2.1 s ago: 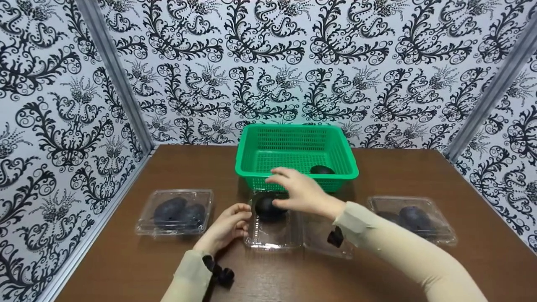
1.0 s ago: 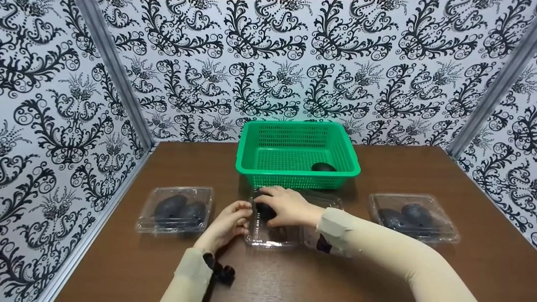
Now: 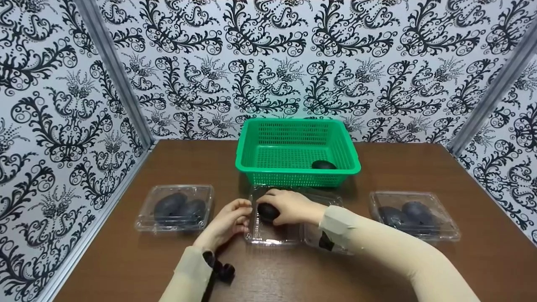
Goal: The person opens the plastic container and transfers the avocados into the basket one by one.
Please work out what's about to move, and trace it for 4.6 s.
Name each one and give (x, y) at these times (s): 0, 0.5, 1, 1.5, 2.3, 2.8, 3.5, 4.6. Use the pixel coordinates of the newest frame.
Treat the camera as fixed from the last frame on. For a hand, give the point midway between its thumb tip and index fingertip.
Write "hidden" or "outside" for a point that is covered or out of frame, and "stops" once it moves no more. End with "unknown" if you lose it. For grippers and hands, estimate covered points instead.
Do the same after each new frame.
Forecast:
dark avocado: (268, 210) (270, 212) (270, 215) (272, 206) (274, 188) (279, 173) (284, 148) (299, 129)
right hand: (267, 215) (269, 218) (270, 218) (270, 211) (273, 192) (277, 177) (281, 152) (298, 132)

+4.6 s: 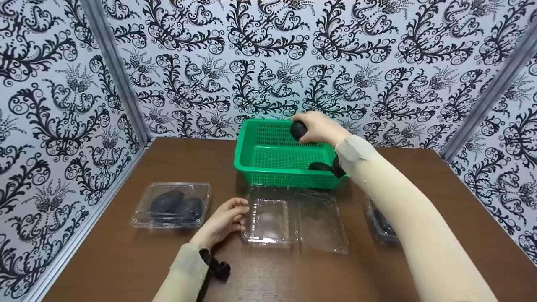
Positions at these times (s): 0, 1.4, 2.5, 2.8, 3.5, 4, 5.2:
dark avocado: (299, 130) (300, 149) (295, 161) (295, 162) (294, 165) (295, 166) (301, 168)
right hand: (297, 133) (299, 151) (296, 162) (295, 162) (293, 167) (294, 169) (299, 163)

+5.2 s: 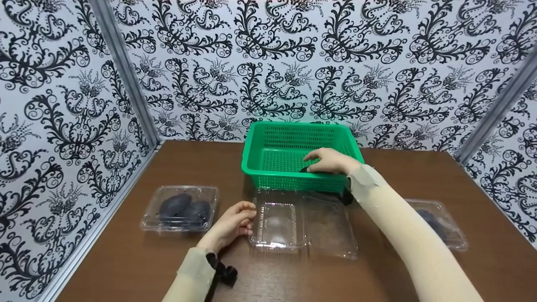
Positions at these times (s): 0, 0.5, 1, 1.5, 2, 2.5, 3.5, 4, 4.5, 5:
clear plastic clamshell container: (303, 224) (303, 224) (303, 224) (303, 224) (302, 222) (305, 226) (304, 192) (276, 156) (232, 124) (200, 130)
left hand: (257, 214) (257, 214) (256, 213) (256, 214) (255, 214) (260, 214) (246, 191) (216, 160) (183, 136) (168, 139)
right hand: (307, 166) (342, 166) (404, 185) (444, 203) (447, 212) stops

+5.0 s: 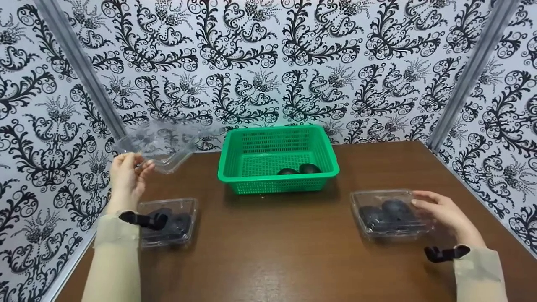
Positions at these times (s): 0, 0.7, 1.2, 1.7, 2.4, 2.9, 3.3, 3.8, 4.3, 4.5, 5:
clear plastic clamshell container: (169, 144) (175, 167) (181, 170) (182, 171) stops
left hand: (139, 156) (153, 174) (160, 178) (162, 179) (168, 179) (167, 177) (166, 186) (175, 194) (202, 185) (236, 190) (305, 211)

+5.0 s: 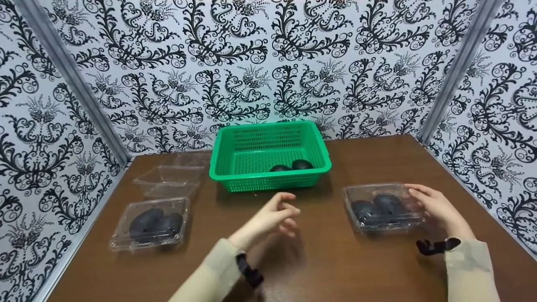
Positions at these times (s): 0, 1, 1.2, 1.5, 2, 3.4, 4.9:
clear plastic container with avocados: (384, 208) (383, 207) (384, 207) (383, 207) (378, 209) (317, 220) (279, 224)
left hand: (298, 208) (351, 215) (355, 215) (355, 218) (350, 217) (284, 225) (249, 228)
right hand: (406, 191) (412, 201) (411, 201) (409, 201) (405, 202) (348, 214) (296, 212)

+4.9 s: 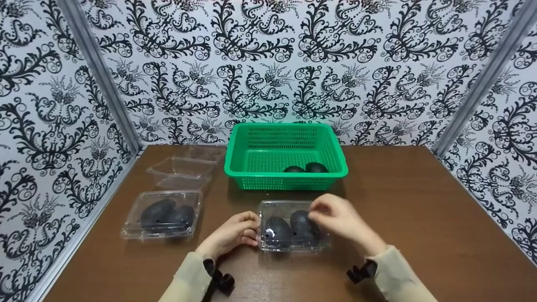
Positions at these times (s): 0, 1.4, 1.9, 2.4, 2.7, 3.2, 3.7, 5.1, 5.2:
right hand: (312, 215) (275, 236) (277, 234) (275, 233) (276, 232) (276, 234) (295, 236) (304, 223) (304, 222)

